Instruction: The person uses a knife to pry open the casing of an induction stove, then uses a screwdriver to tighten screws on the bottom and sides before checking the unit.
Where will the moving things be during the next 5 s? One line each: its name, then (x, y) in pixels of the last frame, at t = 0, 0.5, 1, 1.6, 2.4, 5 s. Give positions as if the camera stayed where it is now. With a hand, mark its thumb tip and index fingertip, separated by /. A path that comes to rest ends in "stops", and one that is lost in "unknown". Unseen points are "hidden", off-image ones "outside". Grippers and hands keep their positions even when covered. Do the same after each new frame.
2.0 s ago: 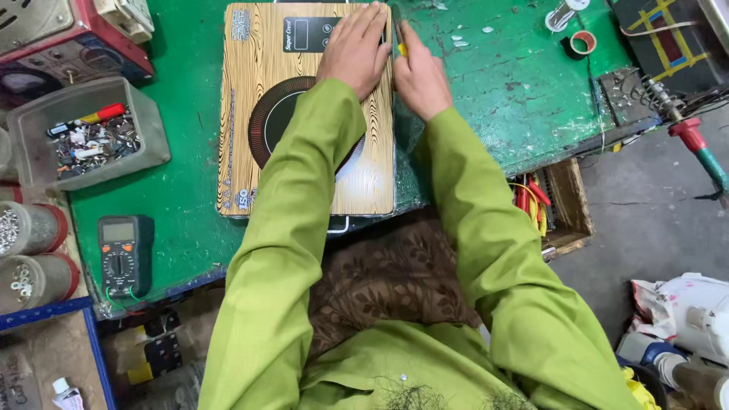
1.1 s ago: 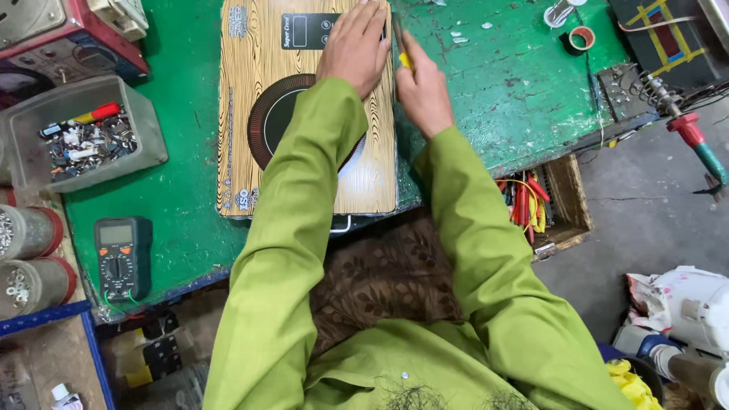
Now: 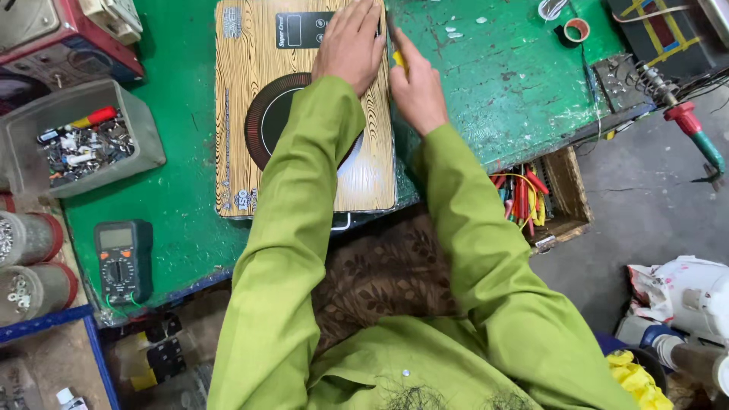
yellow-handled knife: (398, 54) (402, 82) (398, 68) (401, 66) (397, 83) (401, 111)
right hand: (399, 70)/(396, 28) (405, 97)/(403, 56) (400, 84)/(399, 42) (402, 81)/(407, 38) (401, 95)/(398, 53) (401, 128)/(398, 88)

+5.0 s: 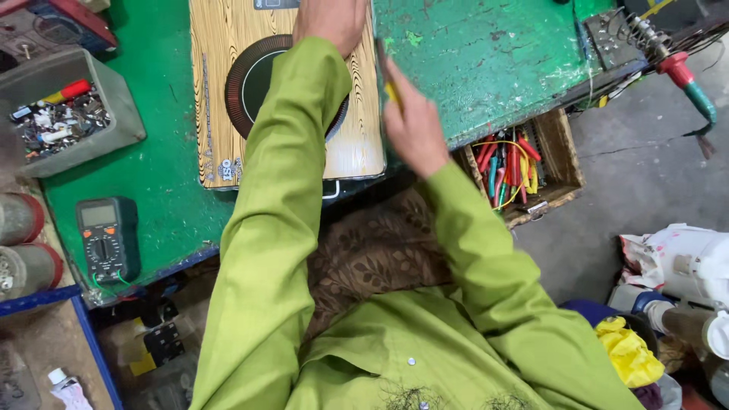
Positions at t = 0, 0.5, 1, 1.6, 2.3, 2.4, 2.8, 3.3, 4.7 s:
yellow-handled knife: (390, 85) (387, 96) (391, 114) (385, 90) (386, 108) (385, 111) (393, 125) (388, 135) (386, 120)
wood-patterned induction stove: hidden (282, 72) (282, 76) (279, 63) (275, 61) stops
right hand: (391, 103)/(386, 61) (391, 114)/(386, 69) (392, 135)/(384, 89) (389, 106)/(379, 61) (394, 128)/(386, 81) (394, 129)/(386, 83) (399, 145)/(390, 104) (391, 152)/(382, 107) (390, 136)/(388, 91)

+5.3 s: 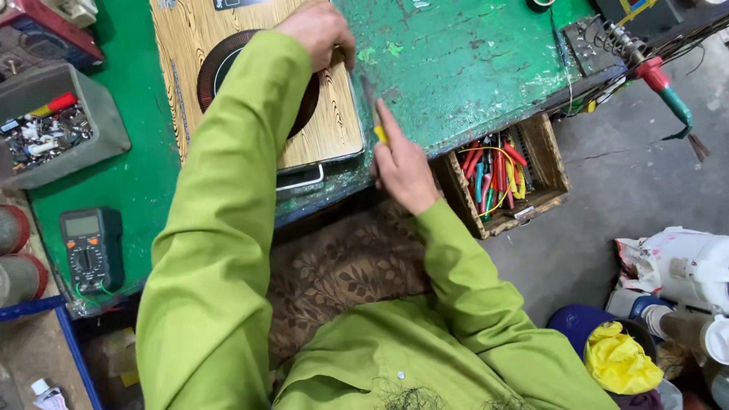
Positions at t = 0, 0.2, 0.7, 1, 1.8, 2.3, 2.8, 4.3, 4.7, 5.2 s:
yellow-handled knife: (378, 128) (368, 122) (358, 108) (360, 120) (396, 144) (375, 133) (365, 123) (360, 116) (359, 124) (370, 148)
left hand: (332, 51)/(351, 63) (337, 57)/(355, 67) (323, 57)/(357, 66) (334, 64)/(357, 77) (339, 86)/(357, 90) (349, 74)/(351, 73) (321, 63)/(355, 69) (318, 63)/(352, 69) (333, 69)/(354, 81) (343, 82)/(351, 83)
right hand: (380, 142)/(382, 99) (373, 138)/(372, 95) (363, 126)/(359, 77) (365, 139)/(360, 92) (397, 161)/(398, 116) (378, 149)/(386, 103) (368, 138)/(368, 90) (364, 130)/(361, 82) (363, 147)/(362, 96) (374, 163)/(374, 114)

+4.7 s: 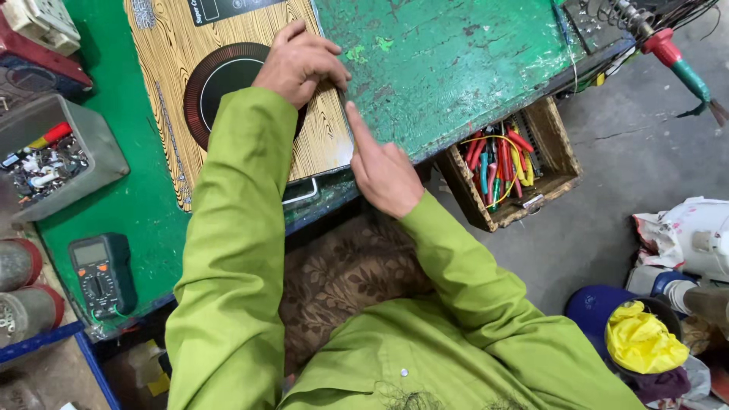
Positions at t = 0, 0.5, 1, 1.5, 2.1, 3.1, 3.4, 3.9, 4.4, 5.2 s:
yellow-handled knife: (351, 131) (364, 155) (392, 149) (369, 159) (361, 165) (357, 126) (360, 132) (365, 143) (371, 168) (381, 178)
left hand: (321, 73)/(343, 84) (332, 87)/(340, 87) (330, 57)/(344, 54) (341, 165)/(331, 102) (343, 177)/(328, 125) (341, 152)/(321, 101) (341, 150)/(321, 100) (342, 151)/(322, 100) (344, 151)/(321, 98) (343, 161)/(320, 98)
right hand: (358, 154)/(352, 102) (370, 169)/(366, 119) (393, 166)/(394, 113) (374, 174)/(368, 124) (363, 179)/(353, 133) (361, 138)/(348, 92) (364, 141)/(350, 97) (369, 157)/(358, 113) (373, 178)/(361, 132) (384, 188)/(383, 144)

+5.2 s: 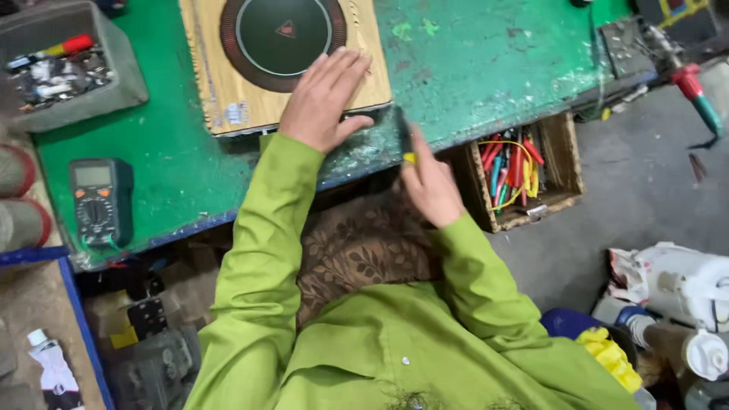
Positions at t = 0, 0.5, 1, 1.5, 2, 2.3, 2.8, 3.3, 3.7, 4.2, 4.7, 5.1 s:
yellow-handled knife: (408, 150) (431, 121) (430, 112) (427, 88) (451, 109) (437, 99) (294, 133) (278, 135) (282, 126) (272, 127) (284, 126) (295, 126)
wood-patterned induction stove: (281, 22) (287, 35) (285, 31) (285, 30) (285, 36) (287, 54) (287, 54) (274, 46) (269, 46) (266, 43) (281, 40) (275, 40)
left hand: (373, 127)/(367, 56) (307, 156)/(300, 129) (375, 129)/(371, 89) (369, 116)/(370, 92) (334, 123)/(329, 96) (305, 161)/(299, 139) (251, 167)/(231, 146) (260, 165)/(232, 143) (246, 172)/(230, 143) (244, 172)/(230, 142) (304, 159)/(308, 141) (297, 157)/(303, 138)
right hand: (409, 161)/(416, 118) (446, 136)/(435, 119) (399, 112)/(400, 92) (398, 99)/(403, 98) (437, 114)/(444, 119) (453, 123)/(434, 92) (314, 131)/(275, 130) (296, 125)/(255, 126) (305, 124)/(266, 121) (295, 126)/(254, 123) (307, 127)/(267, 126) (318, 121)/(279, 124)

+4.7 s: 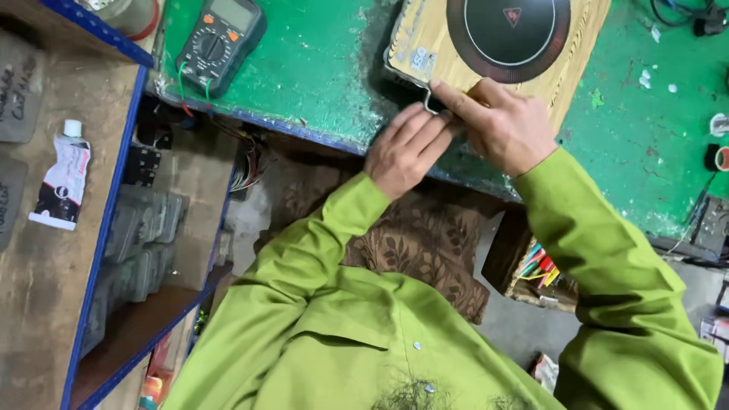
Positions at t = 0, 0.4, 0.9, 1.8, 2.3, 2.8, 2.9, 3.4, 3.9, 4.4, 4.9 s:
yellow-handled knife: (447, 98) (454, 103) (451, 101) (452, 103) (471, 110) (494, 121) (500, 122) (541, 136) (555, 146) (587, 157) (591, 163)
wood-patterned induction stove: (508, 20) (507, 17) (514, 19) (514, 18) (512, 17) (513, 36) (510, 39) (504, 50) (495, 71) (492, 78) (498, 80)
left hand: (443, 139)/(457, 126) (444, 135)/(457, 121) (448, 133)/(455, 124) (448, 133)/(459, 122) (446, 132)/(460, 120) (444, 128)/(461, 122) (444, 128)/(461, 122) (439, 127)/(459, 122) (434, 124)/(460, 122) (435, 125)/(460, 120) (440, 127)/(465, 124)
right hand: (465, 113)/(433, 87) (476, 115)/(443, 92) (468, 109)/(434, 87) (473, 115)/(439, 91) (492, 120)/(457, 99) (507, 128)/(483, 103) (521, 132)/(489, 107) (561, 145)/(522, 126) (578, 151)/(541, 133) (605, 164)/(569, 148) (616, 169)/(580, 153)

